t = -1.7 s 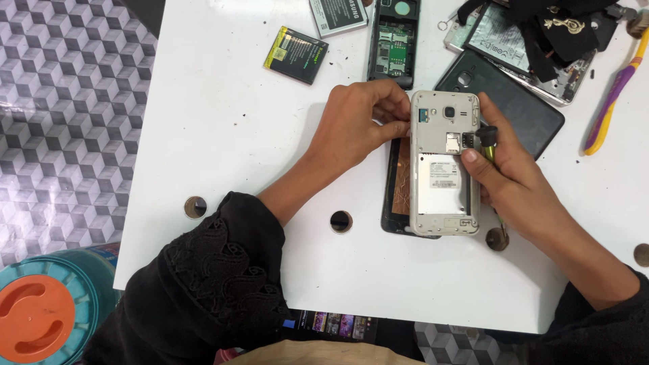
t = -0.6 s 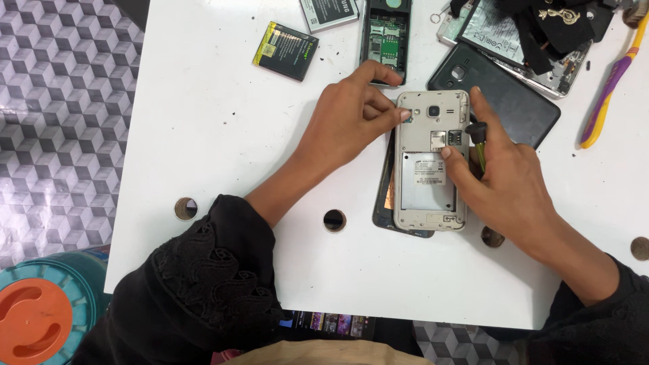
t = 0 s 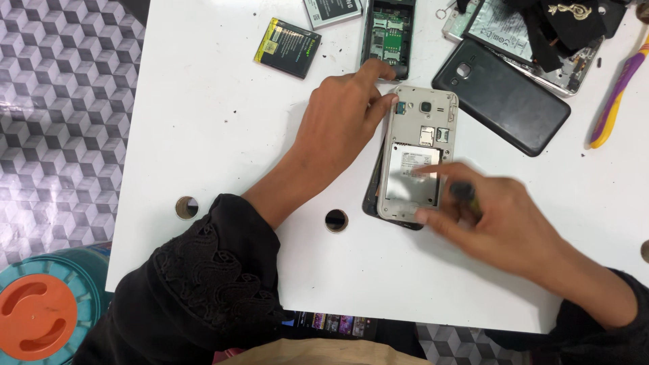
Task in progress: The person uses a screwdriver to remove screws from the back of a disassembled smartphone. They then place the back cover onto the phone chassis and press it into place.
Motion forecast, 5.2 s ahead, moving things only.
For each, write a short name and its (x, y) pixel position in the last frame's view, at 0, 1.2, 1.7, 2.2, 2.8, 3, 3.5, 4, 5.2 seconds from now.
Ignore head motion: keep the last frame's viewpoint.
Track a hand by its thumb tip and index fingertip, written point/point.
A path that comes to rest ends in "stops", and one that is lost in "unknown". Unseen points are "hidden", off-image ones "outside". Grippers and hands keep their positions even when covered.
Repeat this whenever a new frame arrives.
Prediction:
silver smartphone chassis: (418, 155) (427, 168) (422, 170) (416, 196) (414, 203) (417, 202) (415, 204) (421, 182) (433, 157)
green and black screwdriver: (471, 205) (430, 247) (416, 241) (443, 251) (470, 160) (475, 156) (468, 154) (479, 158) (472, 189)
left hand: (394, 96)/(388, 76) (369, 187)/(405, 101) (384, 156)/(401, 100) (403, 181)/(417, 117) (388, 208)/(407, 132) (394, 207)/(407, 134) (396, 208)/(405, 137) (404, 190)/(417, 118) (405, 142)/(420, 94)
right hand: (422, 218)/(422, 171) (398, 234)/(406, 207) (405, 248)/(393, 212) (424, 275)/(423, 256) (440, 162)/(456, 146) (432, 167)/(457, 150) (431, 168)/(458, 147) (445, 166)/(454, 130) (430, 212)/(427, 165)

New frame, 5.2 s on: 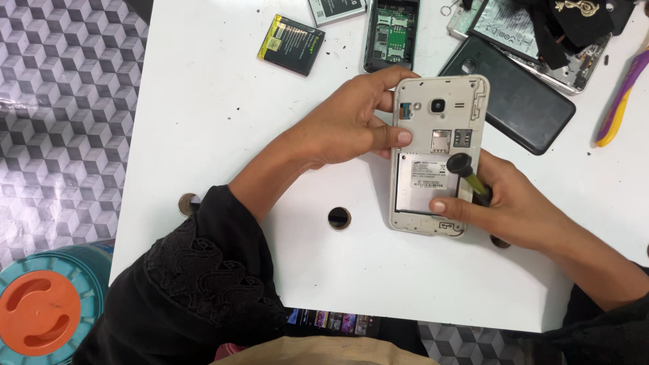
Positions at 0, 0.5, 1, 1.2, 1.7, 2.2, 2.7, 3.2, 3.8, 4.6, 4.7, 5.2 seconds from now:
silver smartphone chassis: (437, 155) (434, 126) (431, 123) (431, 124) (431, 125) (433, 126) (433, 130) (434, 135) (429, 136) stops
green and black screwdriver: (479, 188) (489, 171) (476, 174) (474, 176) (473, 177) (474, 178) (475, 183) (475, 185) (472, 187) (474, 193) (473, 189) (473, 186)
left hand: (408, 140)/(423, 91) (408, 120)/(412, 52) (390, 82)/(414, 65) (396, 82)/(414, 50) (393, 83)/(416, 41) (400, 85)/(420, 44) (402, 93)/(416, 61) (399, 95)/(421, 64) (390, 99)/(418, 70) (391, 109)/(412, 82) (390, 103)/(415, 77) (392, 104)/(413, 74)
right hand: (435, 211)/(432, 163) (443, 207)/(443, 167) (433, 207)/(431, 148) (432, 208)/(430, 151) (435, 208)/(431, 151) (436, 210)/(433, 155) (436, 215)/(432, 164) (435, 217)/(435, 172) (433, 218)/(429, 169) (435, 225)/(431, 178) (436, 220)/(434, 175) (439, 219)/(431, 168)

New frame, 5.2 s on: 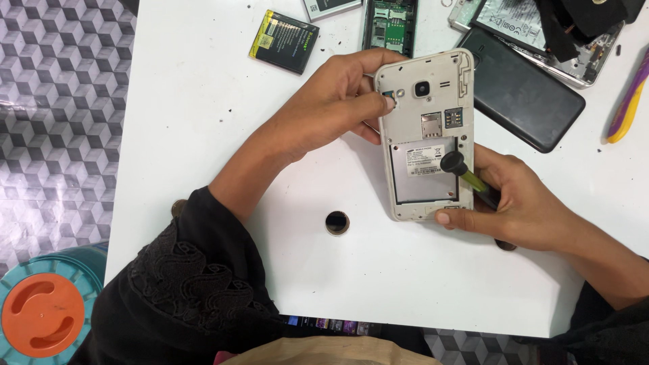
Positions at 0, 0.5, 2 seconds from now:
silver smartphone chassis: (427, 136) (424, 146) (421, 159)
left hand: (389, 100)/(411, 69) (386, 116)/(412, 80) (378, 135)/(402, 109)
right hand: (440, 220)/(432, 166) (440, 228)/(427, 169) (446, 238)/(433, 195)

